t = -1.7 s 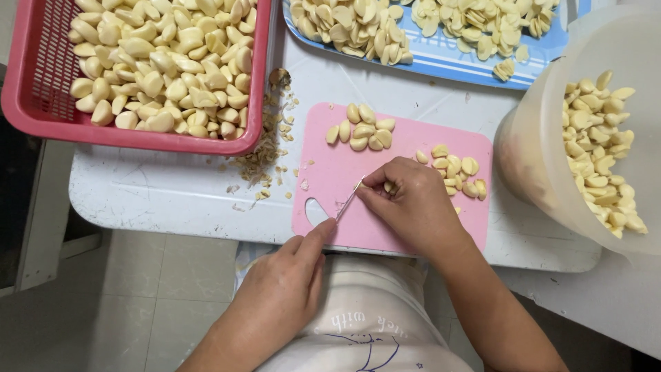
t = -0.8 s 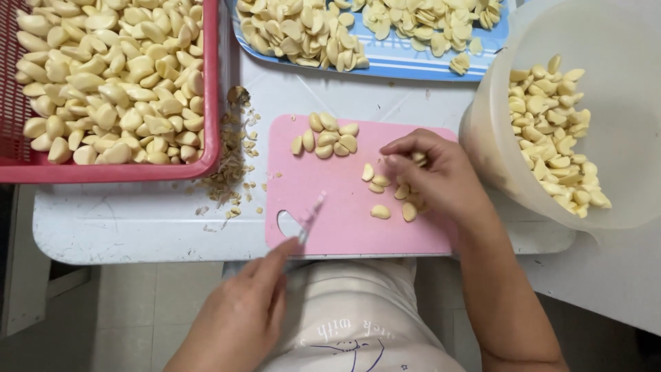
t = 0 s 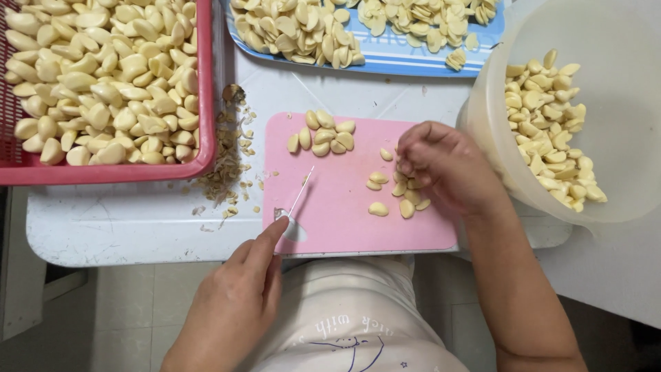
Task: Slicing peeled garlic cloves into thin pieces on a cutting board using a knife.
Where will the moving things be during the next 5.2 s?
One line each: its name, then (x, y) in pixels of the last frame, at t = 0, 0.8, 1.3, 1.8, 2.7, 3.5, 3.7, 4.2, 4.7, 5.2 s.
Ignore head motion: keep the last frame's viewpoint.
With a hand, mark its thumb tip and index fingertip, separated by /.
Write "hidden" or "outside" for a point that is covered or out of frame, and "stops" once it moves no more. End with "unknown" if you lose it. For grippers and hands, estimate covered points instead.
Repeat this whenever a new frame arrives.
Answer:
small paring knife: (290, 211) (293, 216) (287, 216) (275, 219) (324, 210) (319, 212) (302, 218) (271, 208) (288, 193) (324, 206)
handful of peeled garlic cloves: (415, 160) (379, 182) (325, 139) hidden hidden hidden hidden hidden hidden hidden
wide blemished garlic clove: hidden hidden hidden hidden (374, 173) (361, 185) (354, 194) (302, 224) (327, 212) (359, 210)
left hand: (274, 268)/(283, 222) (279, 268)/(286, 224) (274, 265)/(280, 225) (260, 268)/(267, 225) (311, 256)/(319, 216) (308, 252)/(315, 216) (314, 247)/(296, 196) (299, 235)/(274, 177) (323, 222)/(291, 158) (349, 234)/(329, 184)
right hand: (407, 152)/(407, 152) (365, 191)/(359, 183) (336, 121)/(310, 116) (262, 108)/(232, 77) (389, 175)/(374, 159) (364, 199)/(364, 165) (354, 208)/(359, 167) (339, 234)/(335, 206) (365, 223)/(353, 200) (371, 209)/(358, 193)

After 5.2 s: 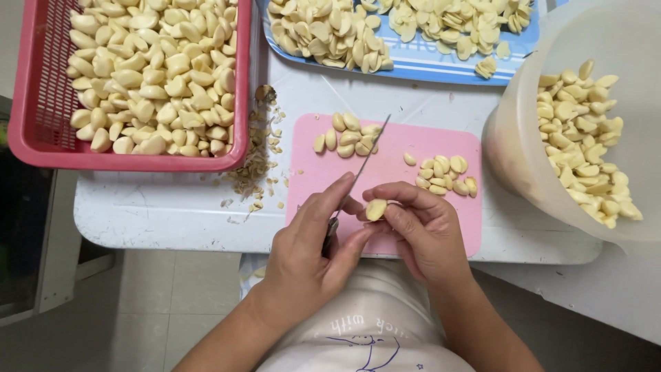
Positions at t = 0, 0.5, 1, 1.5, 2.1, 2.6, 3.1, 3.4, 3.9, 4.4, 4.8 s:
small paring knife: (342, 203) (364, 228) (367, 227) (362, 215) (291, 197) (326, 225) (322, 208) (320, 205) (321, 225) (321, 221) (324, 214)
wide blemished garlic clove: (376, 209) (382, 201) (380, 202) (370, 202) (365, 197) (348, 199) (346, 196) (341, 198) (346, 198) (341, 203) (349, 203)
left hand: (366, 231)/(349, 180) (354, 252)/(364, 213) (358, 249)/(359, 200) (349, 240)/(355, 205) (291, 222)/(289, 185) (321, 247)/(329, 202) (319, 229)/(330, 195) (314, 228)/(327, 201) (311, 252)/(323, 207) (315, 238)/(323, 214) (314, 234)/(316, 232)
right hand: (388, 210)/(376, 193) (389, 211)/(385, 186) (388, 211)/(383, 190) (375, 217)/(374, 192) (373, 201)/(368, 189) (352, 209)/(352, 192) (348, 207)/(352, 188) (347, 206)/(347, 187) (354, 206)/(351, 187) (347, 210)/(343, 195) (353, 207)/(350, 194)

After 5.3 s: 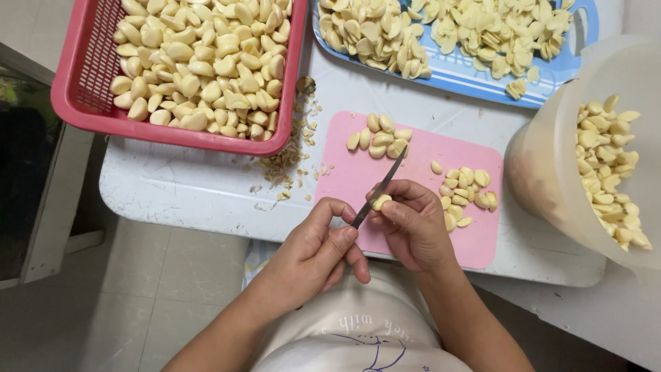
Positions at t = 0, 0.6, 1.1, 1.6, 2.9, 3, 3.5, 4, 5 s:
small paring knife: (364, 212) (328, 216) (303, 217) (321, 208) (369, 218) (369, 217) (375, 212) (319, 201) (313, 209)
small peeled garlic clove: (437, 166) (437, 166) (437, 166) hidden (415, 210) (416, 210) (413, 209) hidden hidden
curved peeled garlic clove: (465, 222) (465, 222) (465, 222) (465, 222) (414, 199) (414, 198) (414, 196) hidden hidden
left hand: (352, 232)/(353, 230) (320, 236)/(322, 220) (297, 235)/(289, 230) (315, 228)/(312, 213) (338, 261)/(360, 225) (336, 263)/(361, 225) (339, 255)/(368, 217) (305, 240)/(309, 198) (308, 239)/(312, 194)
right hand: (386, 206)/(384, 194) (382, 197)/(380, 181) (302, 132)/(295, 91) (447, 173)/(434, 160) (395, 206)/(398, 202) (395, 206)/(399, 202) (394, 205)/(397, 201) (487, 184)/(476, 182) (446, 185)/(432, 176)

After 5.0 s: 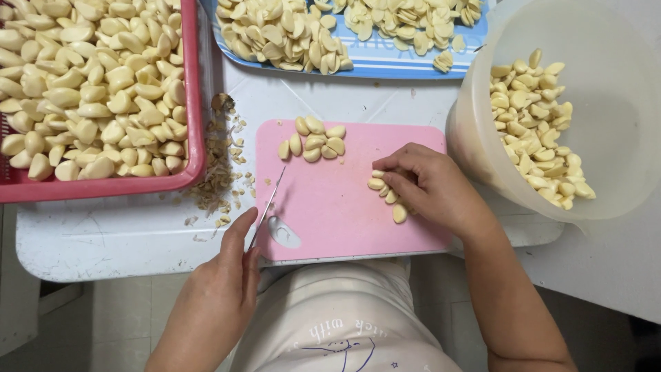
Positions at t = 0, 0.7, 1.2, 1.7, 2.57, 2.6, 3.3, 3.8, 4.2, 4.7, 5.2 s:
small paring knife: (257, 228) (262, 226) (260, 226) (256, 219) (297, 225) (297, 225) (305, 230) (311, 224) (312, 224) (304, 218) (258, 233)
few peeled garlic cloves: (379, 179) (414, 160) (292, 136) hidden hidden hidden hidden hidden hidden hidden hidden
plump peeled garlic clove: hidden hidden hidden hidden (390, 181) (389, 180) (367, 195) (332, 198) (332, 199) (346, 191) (345, 201)
left hand: (257, 260)/(253, 213) (261, 259)/(256, 214) (254, 260)/(250, 218) (249, 259)/(247, 214) (297, 247)/(296, 205) (297, 247)/(296, 205) (301, 260)/(310, 213) (299, 273)/(310, 231) (299, 271)/(311, 231) (277, 280)/(304, 223) (262, 261)/(259, 216)
right hand: (387, 175)/(374, 168) (422, 152)/(402, 150) (292, 122)/(274, 119) (343, 147)/(322, 130) (398, 182)/(386, 168) (396, 181)/(386, 168) (365, 206)/(370, 188) (332, 203)/(331, 196) (332, 203)/(331, 197) (345, 196)/(349, 188) (380, 201)/(372, 189)

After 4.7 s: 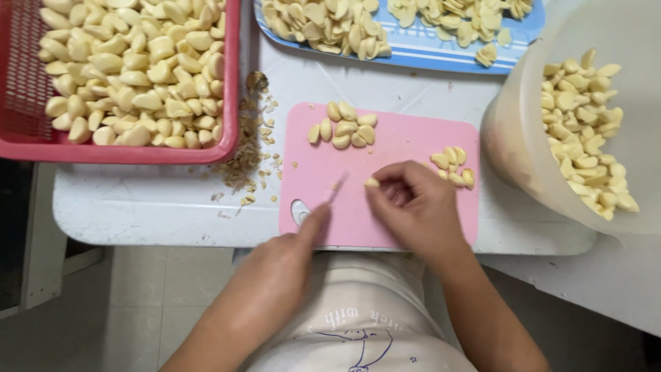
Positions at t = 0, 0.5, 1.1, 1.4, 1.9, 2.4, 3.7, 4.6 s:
small paring knife: (326, 207) (280, 217) (310, 205) (308, 202) (308, 200) (287, 191) (269, 195) (308, 209)
plump peeled garlic clove: (372, 183) (370, 193) (368, 205) (369, 205) (370, 206) (367, 209) hidden (362, 195)
slim peeled garlic clove: hidden (401, 190) (340, 202) (335, 203) (336, 208) (338, 209) hidden hidden
slim peeled garlic clove: hidden hidden (407, 198) (407, 198) (407, 198) (407, 198) (416, 195) (334, 190)
left hand: (295, 265)/(326, 212) (282, 246)/(282, 200) (325, 215)/(325, 188) (318, 216)/(318, 185) (316, 215)/(319, 181) (296, 212)/(301, 180) (276, 214)/(281, 179) (301, 263)/(302, 202)
right hand: (370, 188)/(374, 180) (404, 196)/(397, 183) (338, 206)/(334, 190) (335, 211)/(338, 190) (335, 217)/(341, 196) (339, 209)/(334, 193) (414, 204)/(407, 184) (340, 193)/(340, 187)

